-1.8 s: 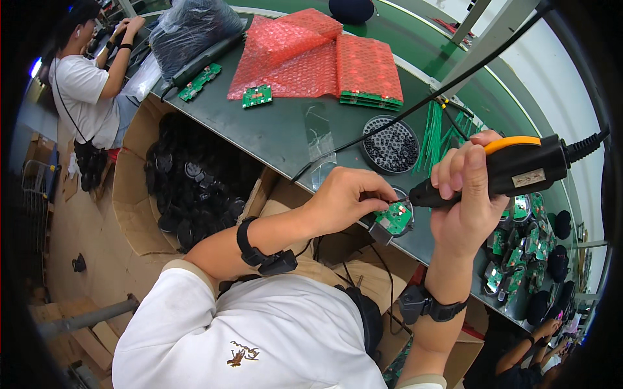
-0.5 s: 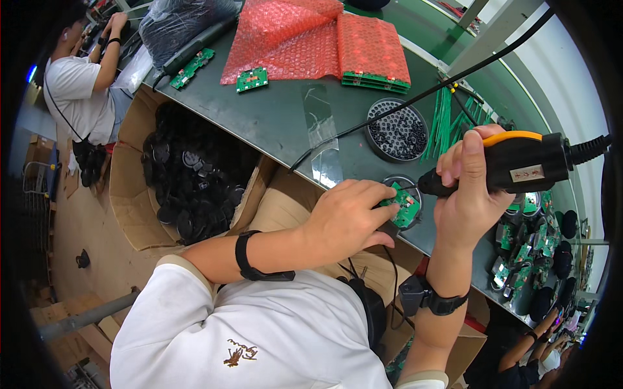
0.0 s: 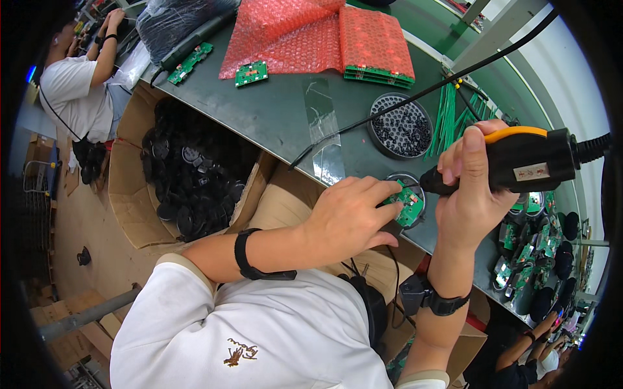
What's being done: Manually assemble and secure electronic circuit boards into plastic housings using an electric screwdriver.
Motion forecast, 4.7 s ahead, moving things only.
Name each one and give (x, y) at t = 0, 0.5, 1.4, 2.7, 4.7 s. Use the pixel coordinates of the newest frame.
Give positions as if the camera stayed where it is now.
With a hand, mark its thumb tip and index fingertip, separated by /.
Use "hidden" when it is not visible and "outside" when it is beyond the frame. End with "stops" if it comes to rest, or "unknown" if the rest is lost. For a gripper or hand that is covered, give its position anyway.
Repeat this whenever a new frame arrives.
black and orange electric screwdriver: (511, 163) (508, 167) (531, 134) (506, 86) (506, 86)
round plastic housing with green circuit board: (403, 202) (406, 203) (405, 210) (408, 231) (388, 372)
left hand: (388, 245)/(397, 207) (389, 246)/(397, 209) (386, 220)/(400, 201) (379, 252)/(396, 246) (361, 166)/(373, 165)
right hand: (462, 129)/(478, 123) (453, 134)/(463, 135) (504, 158)/(532, 138) (439, 230)/(440, 202) (404, 372)/(405, 370)

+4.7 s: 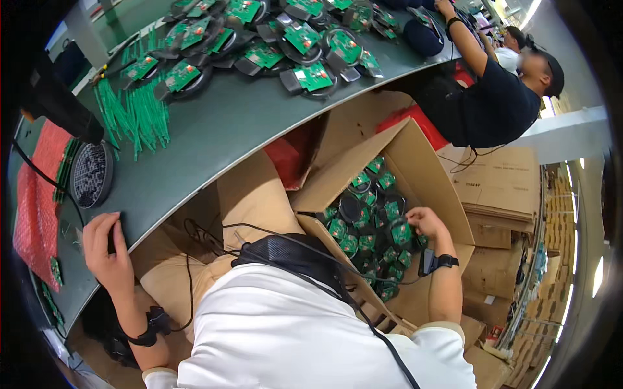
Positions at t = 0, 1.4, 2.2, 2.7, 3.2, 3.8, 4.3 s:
small green circuit board: (56, 270) (56, 270) (57, 263) (61, 265) (70, 272) stops
bunch of dark round plastic housings: hidden hidden hidden hidden hidden (131, 321) (139, 303)
left hand: (113, 225)/(113, 216) (165, 259)/(161, 254) (69, 267)/(61, 268) (72, 265)/(64, 269) (78, 274)/(69, 276) (135, 319)/(138, 324) (130, 300)/(133, 307)

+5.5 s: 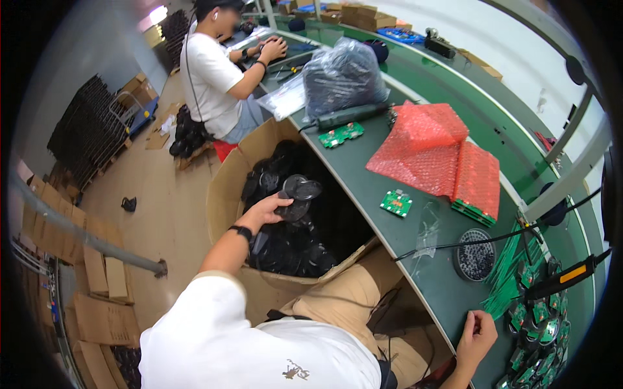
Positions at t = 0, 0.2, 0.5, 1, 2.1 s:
bunch of dark round plastic housings: (297, 196) (301, 184) (380, 156) (416, 158) (416, 158)
left hand: (292, 201)/(297, 192) (293, 189)/(303, 177) (372, 156)/(380, 145) (380, 124)/(371, 120) (455, 296)/(459, 277)
right hand: (474, 314)/(474, 316) (471, 314)/(471, 316) (470, 313)/(471, 314) (469, 311)/(471, 312) (451, 319)/(471, 306)

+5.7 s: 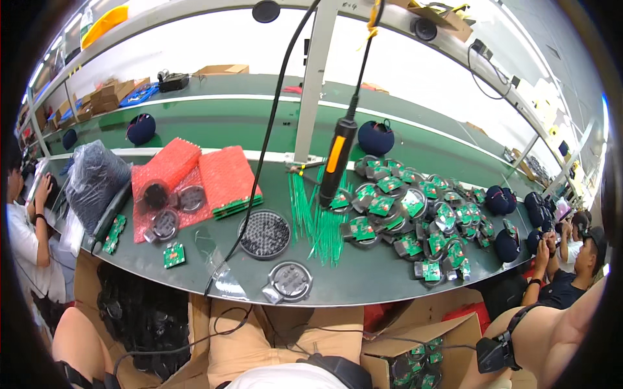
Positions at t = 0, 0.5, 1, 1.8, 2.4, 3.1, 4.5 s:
small green circuit board: (174, 255) (174, 255) (174, 255) (240, 284) (319, 282) (271, 361) (303, 270)
right hand: (526, 296)/(560, 226) (515, 300)/(555, 223) (444, 348)/(475, 295) (318, 271)/(315, 265) (323, 281)/(322, 273) (273, 356)/(267, 351) (314, 274)/(313, 260)

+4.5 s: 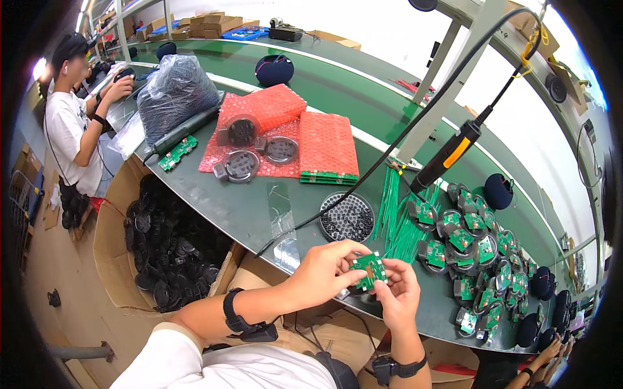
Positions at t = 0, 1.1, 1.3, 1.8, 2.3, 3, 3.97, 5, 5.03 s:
small green circuit board: (369, 271) (359, 278) (362, 277) (359, 291) (357, 294) (356, 289) outside outside outside
left hand: (363, 281)/(371, 256) (345, 311)/(353, 272) (354, 292)/(359, 268) (343, 292)/(341, 287) (341, 296)/(336, 294) (333, 295)/(341, 287) outside outside outside
right hand: (377, 279)/(382, 265) (367, 283)/(373, 269) (367, 287)/(376, 273) (373, 286)/(375, 283) (372, 290)/(373, 290) (372, 287)/(375, 285) (363, 276)/(365, 273) stops

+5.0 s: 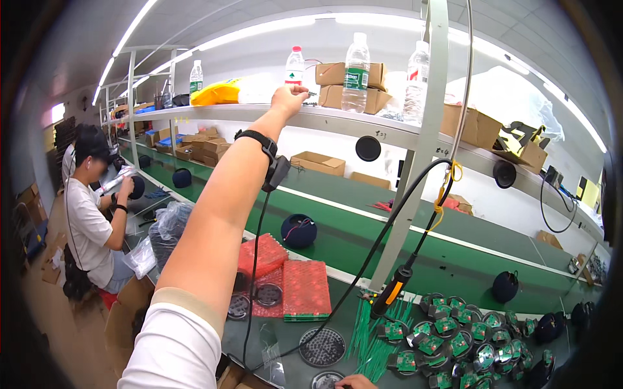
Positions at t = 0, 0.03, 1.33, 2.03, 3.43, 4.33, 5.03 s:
long green double circuit board: hidden hidden (187, 286) (283, 385) outside outside outside
left hand: (304, 95)/(304, 93) (306, 97)/(305, 95) (188, 293)/(174, 280) (255, 387)/(256, 372) outside outside/(309, 388) (244, 356)/(242, 349)
right hand: (340, 385)/(342, 383) (340, 385)/(342, 383) (345, 386)/(346, 384) outside/(334, 382) outside outside outside/(335, 384)

